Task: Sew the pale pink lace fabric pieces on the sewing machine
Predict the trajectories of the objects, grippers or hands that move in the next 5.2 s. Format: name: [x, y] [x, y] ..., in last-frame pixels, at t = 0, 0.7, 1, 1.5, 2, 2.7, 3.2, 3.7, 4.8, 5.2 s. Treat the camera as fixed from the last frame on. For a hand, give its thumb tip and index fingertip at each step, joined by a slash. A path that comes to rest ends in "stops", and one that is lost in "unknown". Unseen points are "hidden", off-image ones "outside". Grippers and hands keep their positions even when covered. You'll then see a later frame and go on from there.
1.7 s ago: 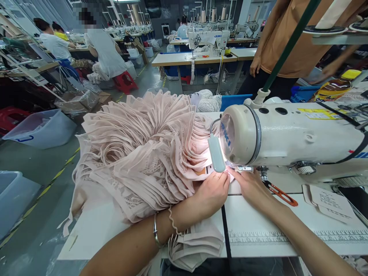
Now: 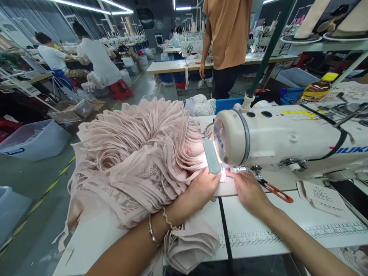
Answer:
left hand: [212, 179]/[219, 180] [220, 185]/[222, 187] [221, 185]/[218, 187] [217, 181]/[217, 186] [217, 181]/[216, 188] [213, 185]/[219, 186] [217, 179]/[221, 179] [214, 178]/[214, 183] [216, 173]/[217, 171] [217, 172]/[218, 169]
right hand: [238, 181]/[225, 174] [230, 182]/[229, 183] [228, 181]/[230, 189] [232, 183]/[228, 184] [236, 188]/[223, 185] [237, 182]/[226, 185] [238, 182]/[225, 181] [238, 181]/[224, 175] [243, 180]/[226, 169] [241, 179]/[225, 170]

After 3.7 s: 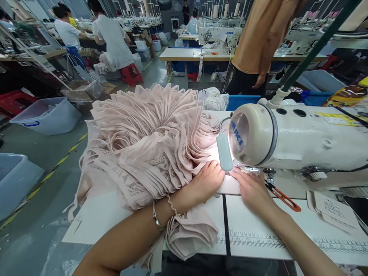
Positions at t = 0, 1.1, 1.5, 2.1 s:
left hand: [219, 175]/[219, 179] [222, 170]/[224, 168] [224, 169]/[225, 166] [224, 169]/[225, 164]

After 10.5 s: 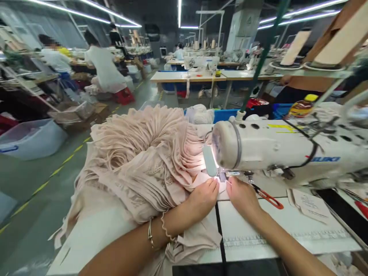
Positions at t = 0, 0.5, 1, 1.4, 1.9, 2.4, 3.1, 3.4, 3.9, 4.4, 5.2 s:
pale pink lace fabric piece: [217, 186] [207, 186] [210, 185] [209, 184] [214, 186] [210, 184] [215, 184] [217, 185] [220, 189] [217, 194] [216, 194]
left hand: [210, 193]/[217, 188] [214, 198]/[222, 190] [214, 196]/[219, 190] [214, 195]/[218, 192] [212, 193]/[213, 196] [217, 196]/[220, 189] [216, 194]/[220, 188] [216, 192]/[220, 185] [212, 191]/[215, 189] [210, 185]/[211, 189] [214, 191]/[214, 191]
right hand: [227, 183]/[226, 186] [225, 186]/[223, 189] [223, 190]/[222, 188] [221, 192]/[217, 180] [227, 187]/[217, 182] [232, 187]/[217, 179] [233, 187]/[219, 182] [232, 186]/[219, 183] [232, 186]/[217, 179] [230, 188]/[216, 183] [222, 191]/[220, 190]

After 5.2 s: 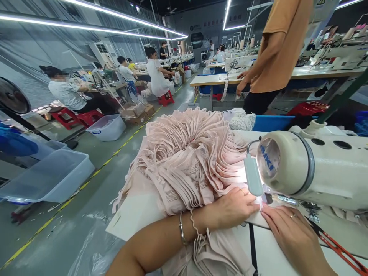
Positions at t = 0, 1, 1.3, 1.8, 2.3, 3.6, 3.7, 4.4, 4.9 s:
left hand: [254, 209]/[253, 209] [249, 203]/[248, 209] [250, 205]/[248, 211] [243, 203]/[251, 210] [246, 202]/[254, 204] [244, 193]/[247, 200] [245, 194]/[246, 200] [253, 200]/[252, 197] [252, 199]/[250, 197]
right hand: [267, 214]/[263, 211] [277, 215]/[264, 209] [278, 219]/[261, 211] [278, 214]/[261, 212] [280, 215]/[260, 207] [272, 204]/[259, 191] [273, 204]/[259, 192] [281, 211]/[259, 194] [281, 212]/[259, 194]

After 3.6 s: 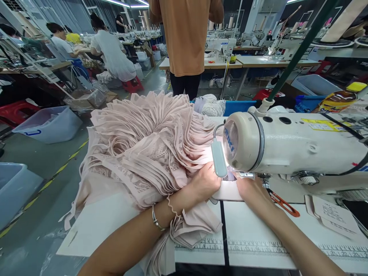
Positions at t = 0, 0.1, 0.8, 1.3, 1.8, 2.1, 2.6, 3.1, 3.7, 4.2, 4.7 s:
pale pink lace fabric piece: [228, 190] [228, 190] [228, 190] [227, 190] [227, 190] [227, 191] [225, 192] [199, 172] stops
pale pink lace fabric piece: hidden hidden hidden hidden hidden hidden hidden [202, 186] [224, 190] [219, 189] [224, 192]
left hand: [215, 175]/[218, 181] [216, 176]/[218, 181] [223, 179]/[222, 177] [222, 179]/[221, 177] [222, 178]/[222, 175] [223, 179]/[222, 175] [220, 181]/[219, 185] [200, 221]/[193, 221] [217, 181]/[212, 186] [211, 186]/[216, 183] [210, 190]/[214, 189]
right hand: [238, 179]/[229, 170] [239, 179]/[229, 171] [245, 184]/[229, 173] [245, 184]/[229, 173] [244, 186]/[227, 173] [242, 184]/[228, 173] [232, 181]/[230, 173] [214, 193]/[207, 191] [236, 192]/[236, 200] unknown

